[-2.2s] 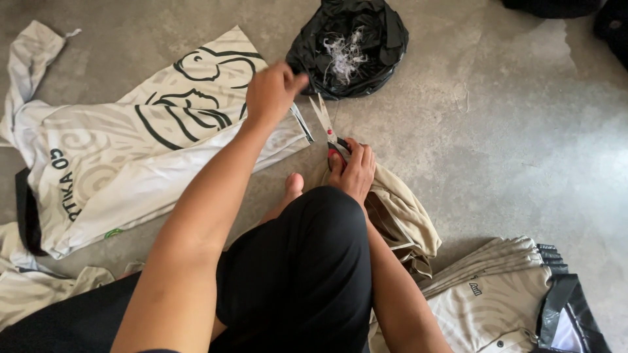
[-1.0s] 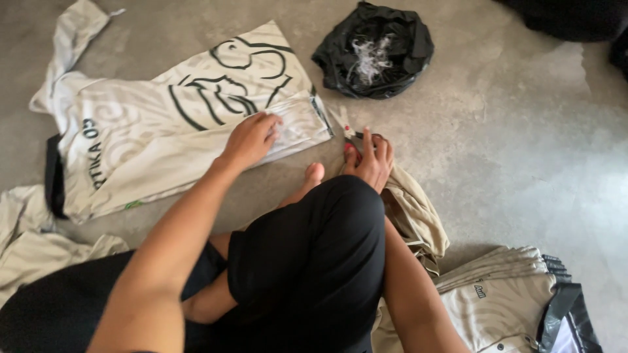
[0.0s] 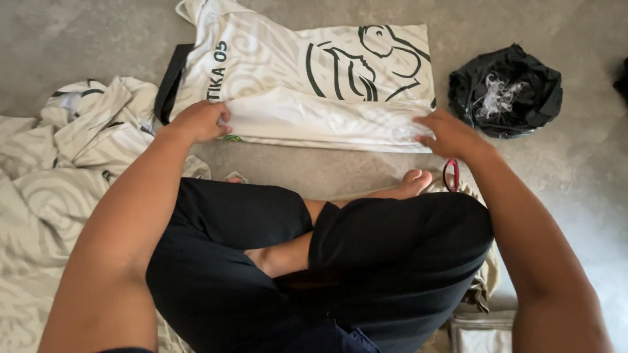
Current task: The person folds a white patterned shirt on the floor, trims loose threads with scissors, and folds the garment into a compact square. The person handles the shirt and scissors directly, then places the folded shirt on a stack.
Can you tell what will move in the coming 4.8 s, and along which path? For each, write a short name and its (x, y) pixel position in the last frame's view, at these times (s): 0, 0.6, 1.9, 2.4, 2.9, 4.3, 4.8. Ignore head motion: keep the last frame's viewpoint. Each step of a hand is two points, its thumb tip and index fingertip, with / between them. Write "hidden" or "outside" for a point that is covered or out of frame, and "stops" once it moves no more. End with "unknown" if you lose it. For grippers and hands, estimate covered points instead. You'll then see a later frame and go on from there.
white patterned long-sleeve shirt: (299, 88) (304, 83) (292, 97) (295, 108) (302, 86) (309, 88) (308, 76)
left hand: (230, 130)/(226, 121) (235, 123)/(224, 113) (184, 133)/(176, 137) (181, 158)/(171, 162) (204, 44)/(193, 39) outside outside
right hand: (420, 139)/(414, 121) (422, 119)/(422, 103) (425, 142)/(438, 136) (428, 151)/(442, 150) (429, 86)/(428, 75) (428, 38)/(430, 39) (437, 30)/(436, 30)

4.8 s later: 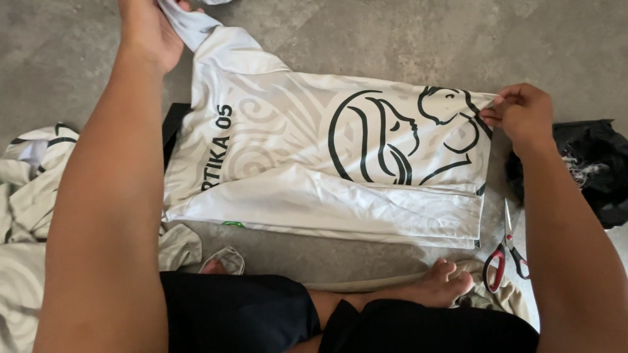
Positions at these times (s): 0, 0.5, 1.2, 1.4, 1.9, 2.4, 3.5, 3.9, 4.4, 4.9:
white patterned long-sleeve shirt: (329, 157) (320, 167) (326, 180) (328, 178) (327, 182) stops
left hand: outside outside (212, 117)/(186, 113) (219, 128)/(199, 115) (196, 119)/(180, 107) (197, 136)/(197, 121) (195, 116)/(199, 112) (177, 100)/(183, 103) (174, 110)/(190, 109) (169, 145)/(191, 126)
right hand: (496, 99)/(496, 100) (495, 123)/(494, 125) (478, 165)/(479, 149) (484, 157)/(485, 147) (474, 180)/(479, 165) (486, 170)/(512, 147) (469, 173)/(465, 162) (472, 167)/(476, 159) (481, 165)/(482, 148) (478, 168)/(482, 148)

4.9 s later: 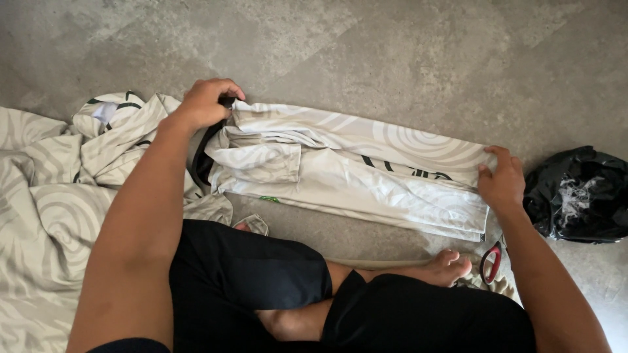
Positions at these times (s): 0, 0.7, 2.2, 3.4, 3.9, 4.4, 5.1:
white patterned long-sleeve shirt: (350, 167) (353, 163) (355, 162) (355, 163) (353, 163) (359, 168) (352, 194)
left hand: (224, 114)/(244, 101) (232, 95)/(234, 87) (246, 84)/(235, 74) (259, 114)/(252, 94) (286, 135)/(280, 122) (263, 174)/(267, 145) (271, 201)/(273, 185)
right hand: (484, 167)/(489, 151) (496, 158)/(489, 156) (498, 157)/(500, 148) (446, 163)/(469, 139) (446, 166)/(469, 140) (435, 189)/(458, 148) (306, 271)/(327, 213)

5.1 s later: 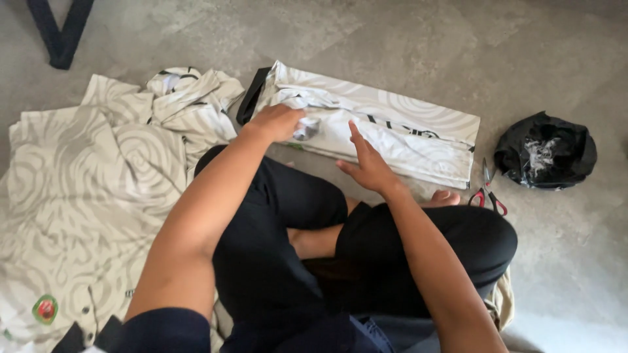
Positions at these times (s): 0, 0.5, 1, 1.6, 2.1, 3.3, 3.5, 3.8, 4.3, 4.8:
left hand: (304, 130)/(304, 122) (316, 167)/(323, 146) (329, 158)/(321, 143) (317, 165)/(314, 147) (307, 134)/(313, 125) (296, 113)/(298, 106) (293, 107)/(296, 100) (291, 98)/(292, 93) (285, 79)/(295, 71) (286, 80)/(289, 70)
right hand: (334, 162)/(350, 119) (315, 168)/(329, 130) (340, 192)/(324, 183) (380, 143)/(371, 137) (399, 160)/(402, 149) (432, 139)/(431, 136) (446, 128)/(444, 129) (455, 116)/(456, 115) (471, 109)/(491, 95) (472, 117)/(468, 112)

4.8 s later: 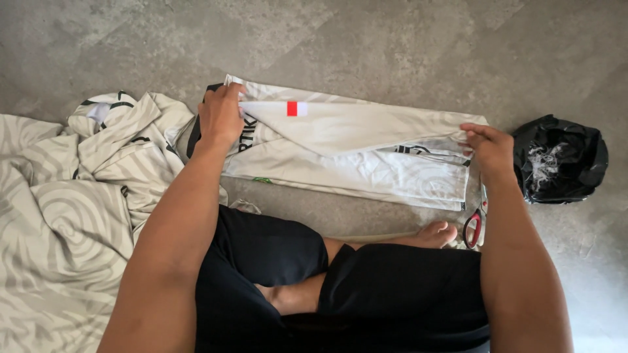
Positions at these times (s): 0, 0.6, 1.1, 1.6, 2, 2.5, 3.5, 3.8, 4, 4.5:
white patterned long-sleeve shirt: (343, 147) (341, 146) (342, 147) (342, 145) (341, 146) (338, 145) (339, 144) (328, 146) stops
left hand: (239, 107)/(241, 95) (236, 108)/(242, 95) (243, 104)/(248, 91) (239, 111)/(242, 96) (241, 115)/(235, 97) (287, 129)/(264, 100) (298, 139)/(281, 103) (290, 138)/(268, 102) (291, 140)/(272, 98) (348, 181)/(373, 157)
right hand: (465, 135)/(461, 128) (472, 147)/(464, 139) (469, 153)/(460, 147) (465, 149)/(458, 146) (466, 151)/(458, 147) (468, 153)/(465, 144) (445, 147)/(450, 134) (476, 159)/(473, 151) (499, 192)/(498, 185) (477, 220)/(492, 214)

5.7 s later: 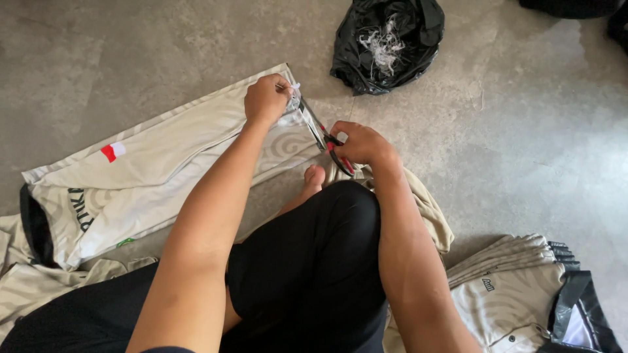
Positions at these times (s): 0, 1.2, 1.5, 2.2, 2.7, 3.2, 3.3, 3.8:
red and black scissors: (326, 137) (317, 124) (316, 122) stops
right hand: (333, 151)/(330, 139) (330, 138)/(329, 128) (330, 137)/(330, 125) (330, 136)/(329, 124) (329, 138)/(323, 125) stops

